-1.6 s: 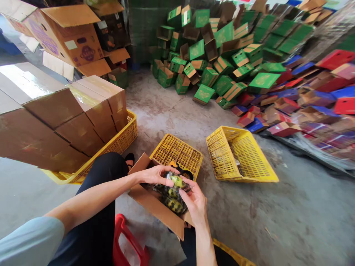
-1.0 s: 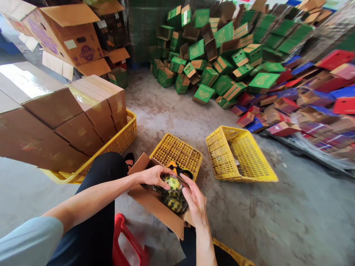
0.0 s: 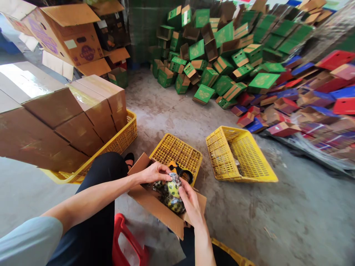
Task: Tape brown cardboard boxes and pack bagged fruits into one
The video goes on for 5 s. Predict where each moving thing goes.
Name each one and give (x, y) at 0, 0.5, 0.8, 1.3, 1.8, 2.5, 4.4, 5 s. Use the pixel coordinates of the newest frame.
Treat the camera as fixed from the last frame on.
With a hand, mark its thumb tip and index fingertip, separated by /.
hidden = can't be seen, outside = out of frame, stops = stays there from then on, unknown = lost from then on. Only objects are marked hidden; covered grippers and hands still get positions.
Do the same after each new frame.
green fruit in clear black-spotted bag: (174, 187) (172, 188) (172, 188) (175, 186) (172, 192) (171, 186) (172, 192) (176, 196)
left hand: (173, 179)/(172, 179) (173, 178)/(171, 179) (174, 176)/(169, 178) (172, 177)/(174, 172) (170, 192)/(177, 183) (154, 178)/(156, 177) (161, 191)/(161, 190) (178, 187)/(174, 194)
right hand: (180, 186)/(178, 176) (177, 188)/(174, 180) (179, 186)/(174, 179) (178, 191)/(178, 177) (181, 184)/(173, 182) (179, 185)/(175, 184) (178, 205)/(177, 191) (187, 193)/(186, 185)

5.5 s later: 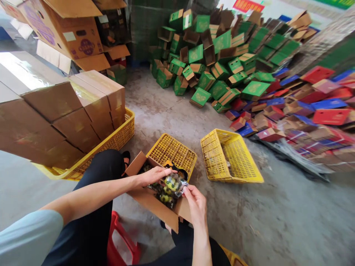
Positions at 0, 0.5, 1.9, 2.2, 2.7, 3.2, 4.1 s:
green fruit in clear black-spotted bag: (174, 183) (175, 182) (173, 190) (173, 190) (174, 185) (176, 182) (180, 188)
left hand: (172, 170)/(177, 174) (171, 164)/(177, 167) (173, 173)/(178, 179) (173, 173)/(178, 178) (171, 166)/(176, 172) (173, 178)/(178, 170) (173, 187)/(176, 176)
right hand: (184, 187)/(182, 189) (187, 187)/(185, 192) (180, 186)/(178, 189) (180, 186)/(179, 190) (190, 185)/(182, 183) (182, 187)/(181, 184) (192, 187)/(188, 185)

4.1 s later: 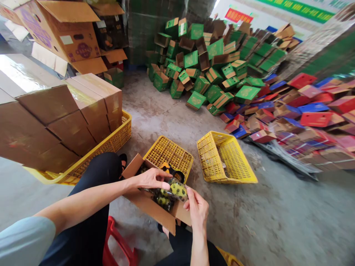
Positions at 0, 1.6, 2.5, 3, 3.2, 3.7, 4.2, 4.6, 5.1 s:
left hand: (170, 188)/(173, 177) (170, 178)/(172, 175) (172, 187)/(174, 185) (171, 188)/(174, 184) (172, 182)/(174, 183) (170, 175)/(170, 182) (169, 177)/(176, 180) (171, 178)/(171, 185) (170, 176)/(171, 182)
right hand: (189, 188)/(185, 187) (185, 190)/(187, 178) (185, 189)/(181, 192) (182, 188)/(179, 188) (183, 187)/(180, 189) (174, 195)/(180, 178) (183, 187)/(179, 187) (183, 187)/(179, 198) (185, 188)/(180, 193)

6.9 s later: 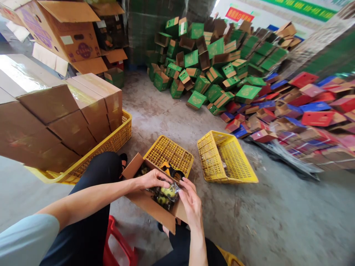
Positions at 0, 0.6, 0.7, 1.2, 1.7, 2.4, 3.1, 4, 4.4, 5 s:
green fruit in clear black-spotted bag: (169, 191) (168, 193) (168, 192) (170, 186) (171, 191) (149, 176) hidden hidden hidden hidden
green fruit in clear black-spotted bag: hidden hidden hidden hidden hidden hidden hidden (156, 195) (158, 199) (163, 198)
left hand: (171, 187)/(173, 183) (172, 186)/(172, 187) (172, 183)/(172, 187) (170, 173)/(173, 172) (171, 183)/(175, 180) (149, 178)/(152, 172) (144, 183)/(145, 176) (141, 179)/(139, 183) (142, 185)/(145, 179) (159, 196)/(161, 190)
right hand: (181, 190)/(179, 182) (177, 189)/(175, 189) (177, 189)/(176, 189) (176, 189)/(179, 181) (182, 188)/(177, 187) (167, 187)/(164, 181) (153, 174)/(151, 173) (167, 199)/(161, 198) (170, 200)/(163, 198) (171, 200)/(169, 194)

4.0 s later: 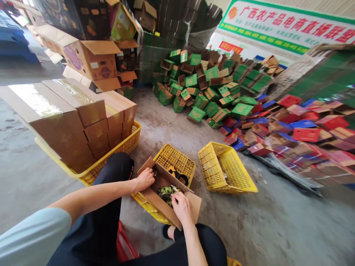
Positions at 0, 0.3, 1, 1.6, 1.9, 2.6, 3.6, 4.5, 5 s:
green fruit in clear black-spotted bag: (166, 192) (169, 194) (173, 194) (163, 177) (164, 178) (163, 181) (166, 187) (170, 189) (170, 188)
left hand: (152, 179)/(151, 182) (153, 184)/(156, 179) (170, 191)/(170, 188) (162, 170)/(165, 177) (162, 171)/(166, 178) (161, 173)/(166, 179) (164, 187)/(166, 180) (165, 182)/(167, 185) (164, 181)/(167, 179)
right hand: (175, 195)/(170, 195) (179, 195)/(173, 194) (181, 194)/(178, 190) (169, 191)/(169, 192) (159, 183)/(160, 183) (176, 209)/(173, 194) (180, 189)/(179, 184) (180, 190)/(180, 188) (181, 193)/(181, 194)

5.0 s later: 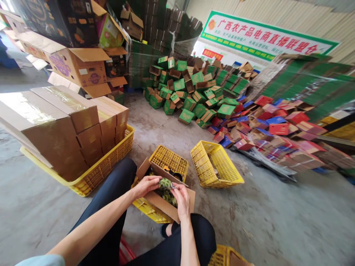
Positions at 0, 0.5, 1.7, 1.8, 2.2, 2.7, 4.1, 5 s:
green fruit in clear black-spotted bag: (165, 184) (165, 184) (162, 182) (163, 182) (162, 182) (152, 174) hidden hidden
left hand: (159, 179)/(161, 177) (159, 181)/(160, 174) (159, 186)/(158, 174) (159, 184)/(158, 173) (159, 184)/(159, 174) (157, 179)/(157, 171) (163, 192)/(165, 183) (161, 187)/(161, 185)

